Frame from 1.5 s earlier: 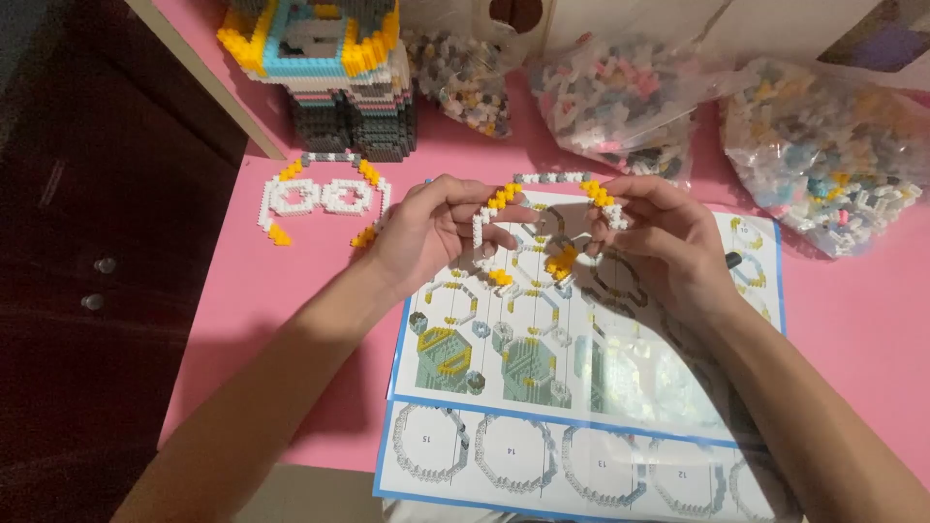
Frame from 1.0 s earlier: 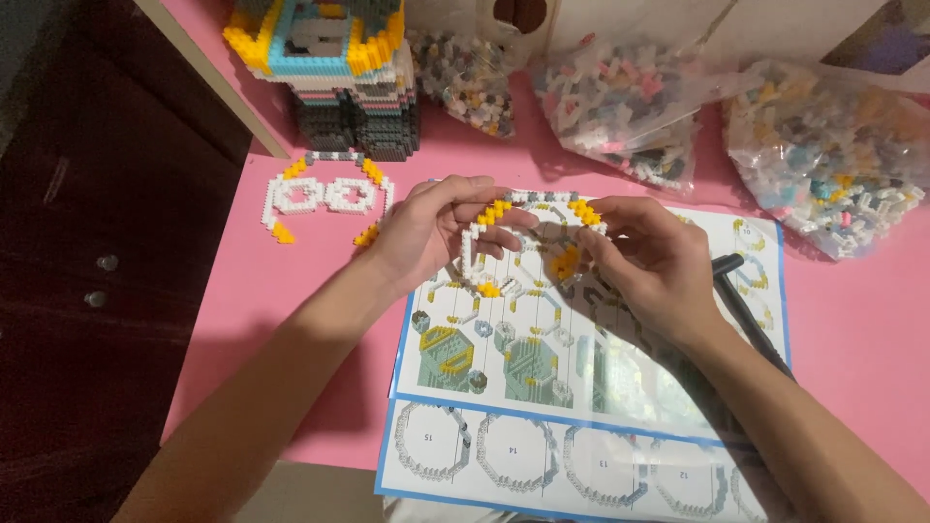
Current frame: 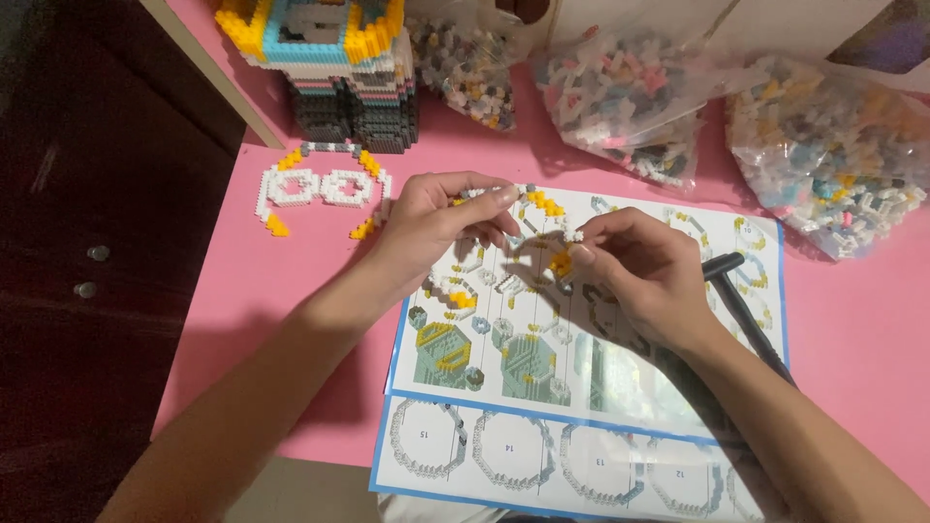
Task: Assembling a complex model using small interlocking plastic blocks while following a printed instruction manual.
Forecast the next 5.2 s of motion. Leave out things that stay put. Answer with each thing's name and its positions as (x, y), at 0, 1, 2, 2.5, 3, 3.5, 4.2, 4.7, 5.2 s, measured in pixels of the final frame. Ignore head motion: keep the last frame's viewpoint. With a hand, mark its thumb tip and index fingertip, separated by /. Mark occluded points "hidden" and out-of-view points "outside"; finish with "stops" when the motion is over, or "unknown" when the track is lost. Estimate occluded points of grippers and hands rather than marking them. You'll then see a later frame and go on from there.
white, yellow and grey block arch: (511, 193) (511, 211) (520, 227) stops
left hand: (508, 200)/(520, 197) (511, 196)/(524, 233) (522, 211)/(521, 255) (524, 215)/(532, 254) stops
right hand: (577, 249)/(574, 238) (583, 242)/(576, 242) (639, 271)/(602, 261) (598, 287)/(572, 271) (651, 239)/(626, 255) (620, 260)/(629, 299) (608, 270)/(574, 264) (599, 276)/(573, 277) (602, 275)/(575, 279)

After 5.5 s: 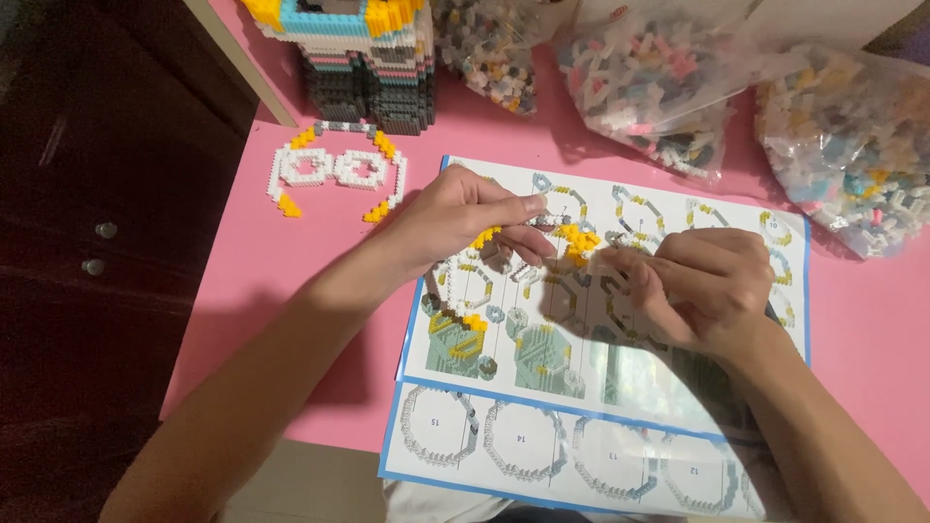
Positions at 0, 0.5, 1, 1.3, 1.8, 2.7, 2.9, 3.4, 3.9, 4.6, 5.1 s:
white, yellow and grey block arch: (543, 221) (543, 219) (545, 217) (545, 218) (540, 212) (530, 188) (524, 185) (523, 181) (541, 187) (488, 301) (498, 304)
left hand: (547, 206)/(547, 247) (544, 203)/(550, 240) (544, 202)/(551, 239) (545, 202)/(549, 238) (538, 199)/(550, 223) (526, 175)/(538, 200) (522, 169)/(535, 199) (520, 164)/(537, 192) (534, 178)/(554, 202) (559, 253)/(571, 256) (561, 254)/(571, 268)
right hand: (638, 260)/(609, 258) (633, 272)/(598, 274) (657, 253)/(682, 301) (694, 216)/(663, 250) (597, 291)/(604, 276) (624, 225)/(628, 253) (615, 229)/(642, 268) (614, 232)/(609, 236) (626, 223)/(602, 241) (594, 248)/(578, 264) (600, 247)/(585, 266)

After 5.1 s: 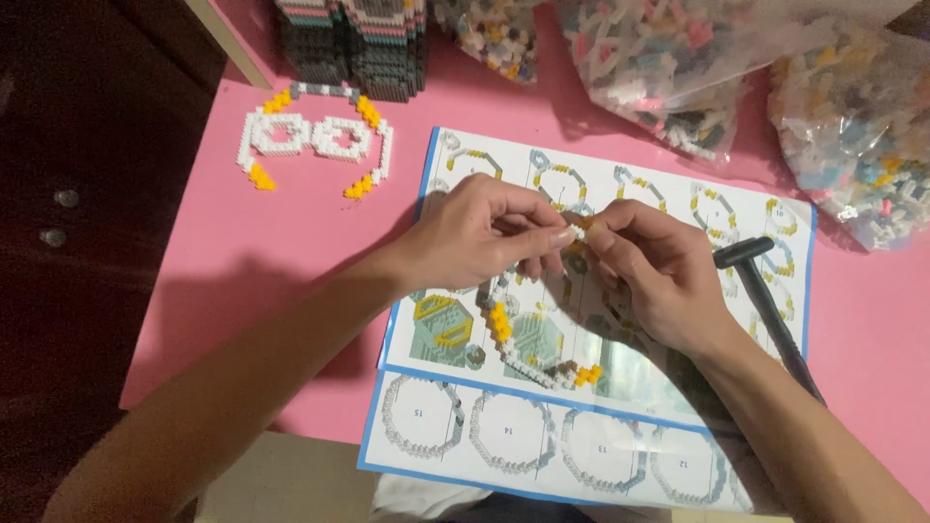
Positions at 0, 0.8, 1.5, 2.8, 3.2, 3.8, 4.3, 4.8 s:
white, yellow and grey block arch: (487, 291) (488, 280) (508, 172) (534, 205) (535, 214) (536, 221) (507, 103) (548, 144)
left hand: (557, 238)/(567, 253) (575, 239)/(561, 279) (568, 215)/(564, 224) (535, 176)/(470, 257) (533, 189)/(463, 261) (539, 194)/(461, 265) (488, 113)/(497, 208) (533, 167)/(543, 235)
right hand: (599, 232)/(582, 251) (591, 266)/(593, 241) (602, 226)/(591, 247) (606, 244)/(585, 268) (601, 265)/(585, 284) (604, 279)/(586, 289) (544, 319)/(547, 297) (540, 279)/(518, 281)

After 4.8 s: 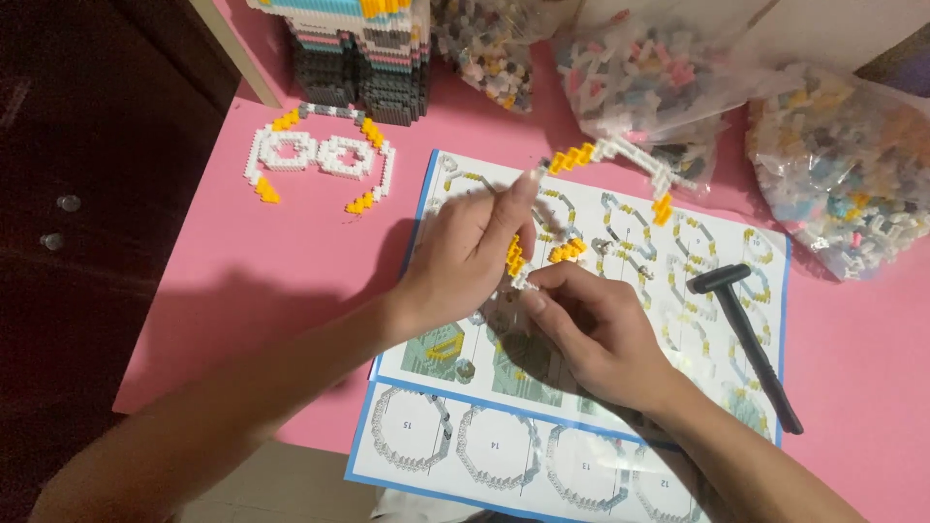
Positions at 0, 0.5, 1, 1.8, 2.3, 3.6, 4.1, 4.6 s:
white, yellow and grey block arch: (541, 170) (536, 187) (525, 156) (534, 169) (536, 174) stops
left hand: (526, 190)/(534, 253) (554, 247)/(505, 278) (548, 231)/(524, 266) (545, 233)/(529, 279) stops
right hand: (530, 294)/(510, 297) (564, 276)/(536, 294) (591, 264)/(569, 268) (562, 282)/(564, 253) (564, 276)/(559, 276) (571, 273)/(555, 259) (574, 271)/(565, 249) (578, 263)/(567, 261)

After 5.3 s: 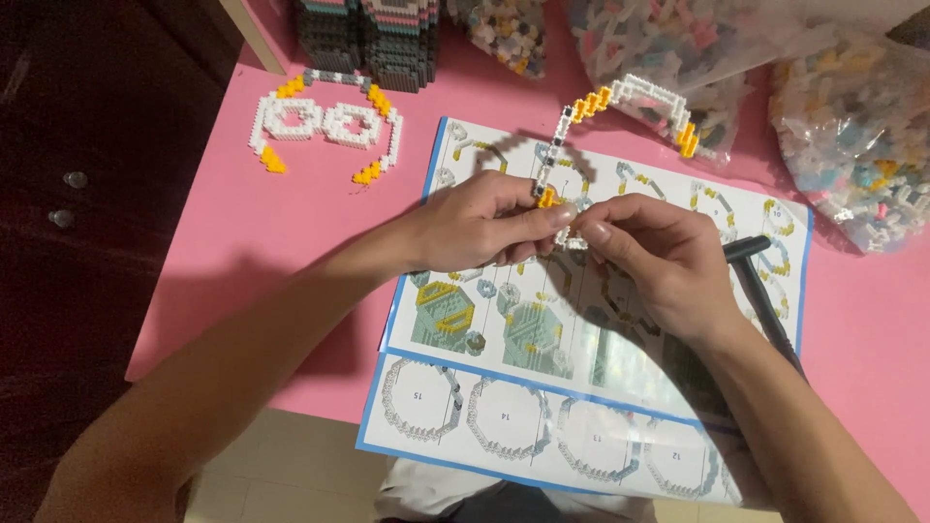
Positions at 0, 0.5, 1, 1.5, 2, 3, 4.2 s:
white, yellow and grey block arch: (552, 150) (552, 147) (541, 132) (545, 140) (548, 204) (561, 210) (502, 285)
left hand: (560, 213)/(542, 258) (561, 209)/(541, 256) (559, 193)/(544, 240) (549, 208)/(534, 246) (492, 222)/(451, 241) (500, 218)/(464, 236) (544, 227)/(617, 182)
right hand: (593, 230)/(581, 232) (589, 228)/(586, 214) (589, 216)/(571, 209) (618, 199)/(603, 196) (681, 169)/(649, 182) (648, 199)/(623, 217) (598, 225)/(603, 188)

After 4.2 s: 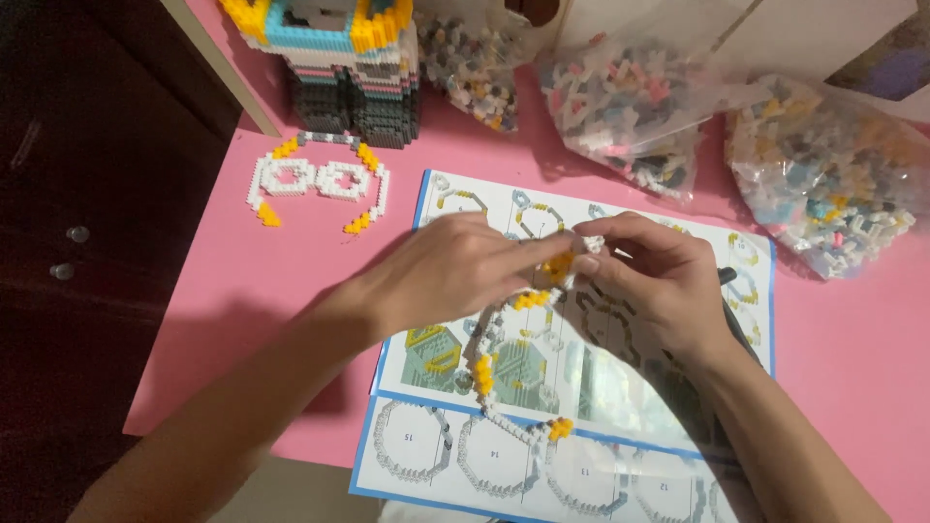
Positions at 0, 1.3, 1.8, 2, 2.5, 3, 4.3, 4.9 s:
white, yellow and grey block arch: (485, 327) (488, 339) (483, 359) (481, 359) (485, 355) (491, 334) (489, 334) (484, 341)
left hand: (522, 272)/(582, 231) (550, 251)/(559, 249) (566, 268)/(557, 262) (560, 268)/(556, 266) (563, 273)/(561, 276) (548, 260)/(558, 268) (542, 257)/(551, 270) (551, 261)/(551, 273)
right hand: (571, 268)/(573, 234) (575, 259)/(563, 260) (587, 274)/(575, 285) (582, 277)/(580, 289) (584, 273)/(580, 294) (572, 269)/(560, 290) (584, 261)/(579, 281) (556, 275)/(568, 265)

